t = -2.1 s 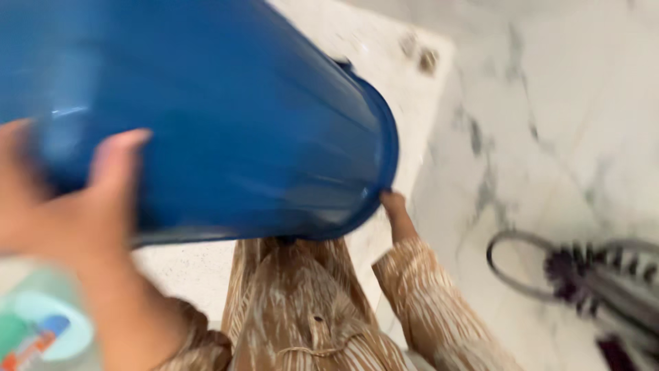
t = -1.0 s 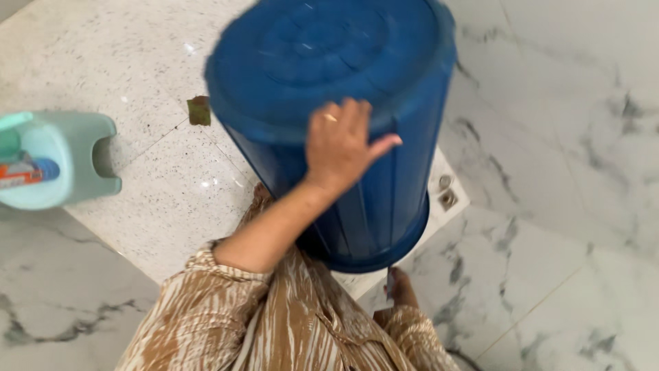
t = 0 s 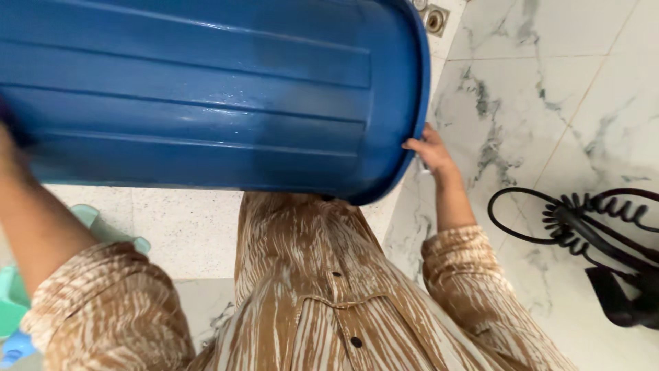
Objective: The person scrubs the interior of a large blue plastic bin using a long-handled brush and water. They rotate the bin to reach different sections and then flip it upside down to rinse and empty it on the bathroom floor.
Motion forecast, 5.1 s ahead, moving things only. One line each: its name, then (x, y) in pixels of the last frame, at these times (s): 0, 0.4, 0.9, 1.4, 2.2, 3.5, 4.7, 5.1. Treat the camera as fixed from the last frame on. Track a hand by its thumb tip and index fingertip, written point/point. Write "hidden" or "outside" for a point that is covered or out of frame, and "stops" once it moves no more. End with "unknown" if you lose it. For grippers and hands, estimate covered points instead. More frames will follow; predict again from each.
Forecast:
large blue plastic bin: (221, 98) (278, 107) (319, 129) (269, 145) (252, 152) (296, 231) stops
long-handled grey and white brush: (423, 165) (452, 188) (472, 138) (322, 166) (356, 171) (398, 284) (351, 281) (464, 316)
left hand: outside/(4, 84) (120, 102)/(110, 109) (337, 144)/(328, 110) (151, 164)/(104, 93) (115, 191)/(71, 153) (317, 305)/(310, 295) (142, 357)/(146, 346) (142, 285)/(101, 280)
right hand: (406, 144)/(405, 126) (428, 171)/(432, 161) (408, 199)/(432, 184) (344, 231)/(349, 178) (375, 223)/(379, 190) (394, 290)/(394, 288) (372, 289)/(364, 284) (474, 369)/(461, 344)

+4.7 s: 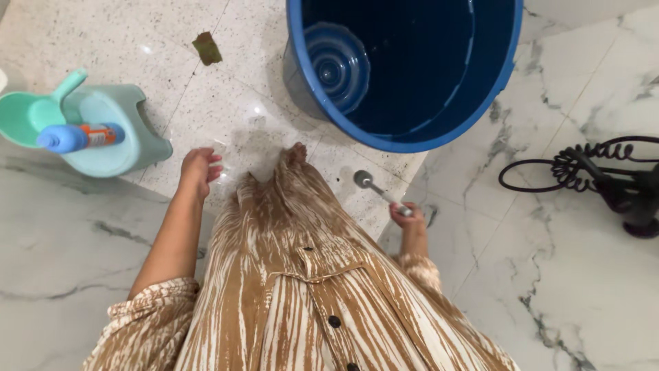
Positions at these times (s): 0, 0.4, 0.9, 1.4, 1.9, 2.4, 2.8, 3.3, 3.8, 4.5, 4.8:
large blue plastic bin: (396, 67) (396, 67) (396, 42) (407, 21) (476, 80) (473, 91) (475, 95) (475, 95) (475, 95) (448, 109) (448, 92)
long-handled grey and white brush: (383, 194) (512, 166) (448, 32) (389, 75) (449, 97) (484, 140) (480, 155) (503, 153) (498, 150) (513, 162) (513, 194)
black faucet lever: (615, 196) (615, 196) (615, 196) (615, 196) (615, 196) (615, 196) (615, 196) (599, 185) (607, 197) stops
left hand: (209, 151)/(211, 149) (296, 25)/(270, 6) outside outside (470, 0)/outside (459, 42)/outside (547, 128)/(556, 118) (580, 182)/(575, 186) (584, 79)/(599, 76) (501, 13)/(498, 1) outside
right hand: (404, 200)/(393, 201) (516, 213)/(503, 200) (447, 89)/(447, 78) (377, 94)/(380, 95) (432, 120)/(438, 121) (465, 158)/(468, 160) (465, 164)/(462, 167) (481, 157)/(481, 166) (482, 155)/(479, 163) (511, 186)/(510, 187) (513, 231)/(510, 228)

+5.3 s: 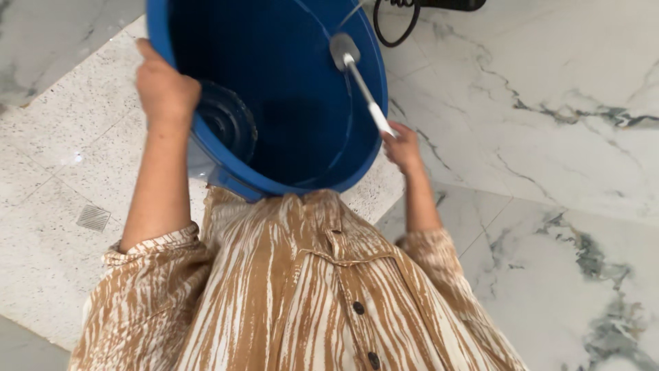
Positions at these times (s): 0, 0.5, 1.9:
large blue plastic bin: (268, 93) (267, 96) (250, 86)
long-handled grey and white brush: (367, 93) (359, 105) (313, 19)
left hand: (180, 80)/(136, 43) (182, 72)/(144, 25) (161, 20)/outside
right hand: (380, 133)/(383, 123) (384, 140)/(375, 144) (347, 41)/(335, 46)

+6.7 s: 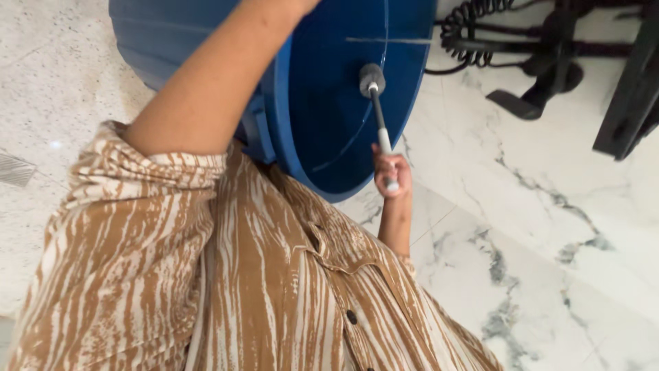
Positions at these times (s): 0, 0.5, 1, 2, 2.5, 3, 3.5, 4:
large blue plastic bin: hidden hidden hidden (345, 59) (353, 45) (354, 43) outside (335, 30)
long-handled grey and white brush: (380, 124) (336, 97) (381, 79) (390, 69) (340, 56) (404, 73) (329, 52) (427, 74)
right hand: (392, 155)/(380, 147) (356, 105)/(355, 109) (403, 98)/(402, 100) (409, 93)/(414, 100) (353, 58)/(352, 61) (429, 107)/(429, 111) (320, 30)/(323, 32) (453, 110)/(453, 116)

